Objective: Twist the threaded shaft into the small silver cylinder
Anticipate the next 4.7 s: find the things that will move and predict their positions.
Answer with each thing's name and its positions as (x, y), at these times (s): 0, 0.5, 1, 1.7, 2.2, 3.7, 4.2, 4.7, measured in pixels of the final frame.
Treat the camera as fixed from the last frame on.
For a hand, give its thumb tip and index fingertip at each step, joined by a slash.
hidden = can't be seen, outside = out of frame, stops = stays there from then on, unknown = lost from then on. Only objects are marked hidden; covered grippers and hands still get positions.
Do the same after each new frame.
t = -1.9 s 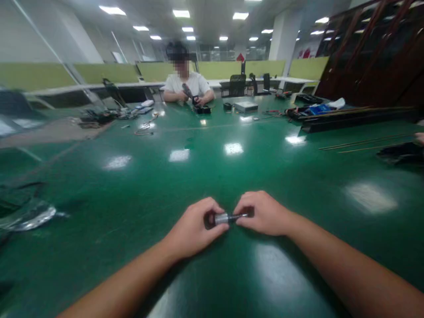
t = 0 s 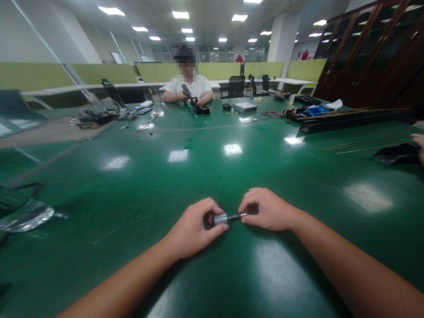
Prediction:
right hand: (243, 221)/(240, 218) (230, 223)/(229, 222) (231, 224)/(229, 222) (233, 224)/(231, 222) (235, 224)/(232, 222) (242, 223)/(238, 219) (244, 221)/(241, 219) (248, 220)/(245, 218)

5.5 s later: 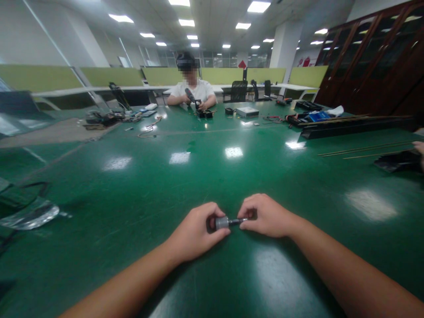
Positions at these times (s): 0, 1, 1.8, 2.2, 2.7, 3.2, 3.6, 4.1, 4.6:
right hand: (243, 226)/(242, 223) (235, 226)/(230, 222) (239, 226)/(234, 224) (239, 228)/(235, 224) (240, 226)/(236, 223) (243, 226)/(240, 222) (246, 224)/(243, 222) (250, 222)/(247, 222) (254, 222)/(250, 220)

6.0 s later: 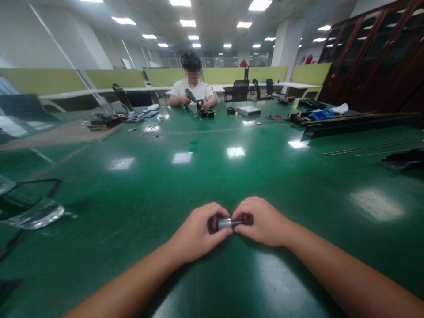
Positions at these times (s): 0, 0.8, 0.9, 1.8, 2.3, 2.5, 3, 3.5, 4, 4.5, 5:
right hand: (237, 229)/(234, 225) (237, 228)/(235, 225) (238, 229)/(236, 226) (244, 227)/(241, 225) (248, 226)/(246, 225) (250, 225)/(248, 225) (253, 225)/(250, 223) (255, 224)/(252, 222) (258, 222)/(254, 220) (256, 224)/(253, 222) (237, 228)/(233, 219)

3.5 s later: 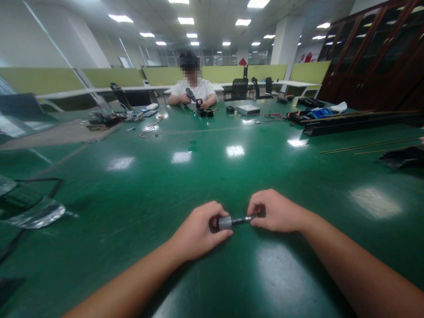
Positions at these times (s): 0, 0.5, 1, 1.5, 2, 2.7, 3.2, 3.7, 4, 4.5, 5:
right hand: (254, 222)/(251, 220) (258, 220)/(254, 218) (255, 222)/(252, 220) (237, 226)/(233, 217) (240, 227)/(235, 222) (237, 226)/(235, 224) (239, 227)/(237, 224) (241, 227)/(238, 224) (243, 226)/(240, 222) (247, 225)/(243, 222) (250, 224)/(247, 221)

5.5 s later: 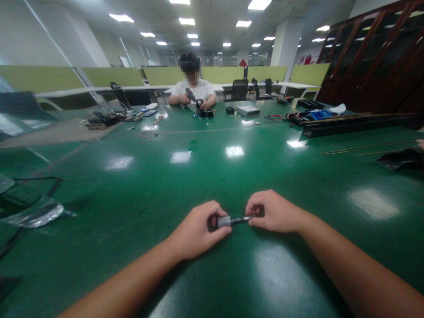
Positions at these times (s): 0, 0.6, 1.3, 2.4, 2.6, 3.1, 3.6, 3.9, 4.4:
right hand: (253, 222)/(248, 219) (257, 220)/(254, 217) (236, 229)/(234, 224) (235, 228)/(233, 225) (236, 228)/(234, 225) (240, 229)/(236, 226) (241, 228)/(238, 226) (243, 228)/(240, 225) (244, 228)/(243, 223)

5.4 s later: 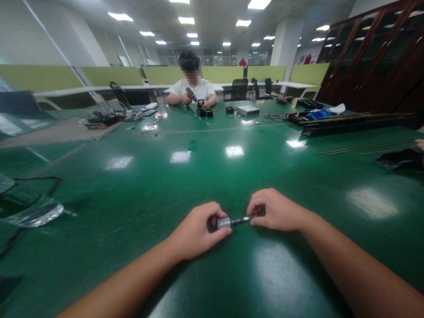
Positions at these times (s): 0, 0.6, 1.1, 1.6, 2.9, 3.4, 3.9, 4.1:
right hand: (253, 222)/(251, 219) (247, 223)/(247, 220) (232, 231)/(230, 223) (235, 227)/(233, 223) (237, 227)/(235, 224) (239, 227)/(237, 224) (242, 226)/(239, 223) (244, 226)/(241, 222)

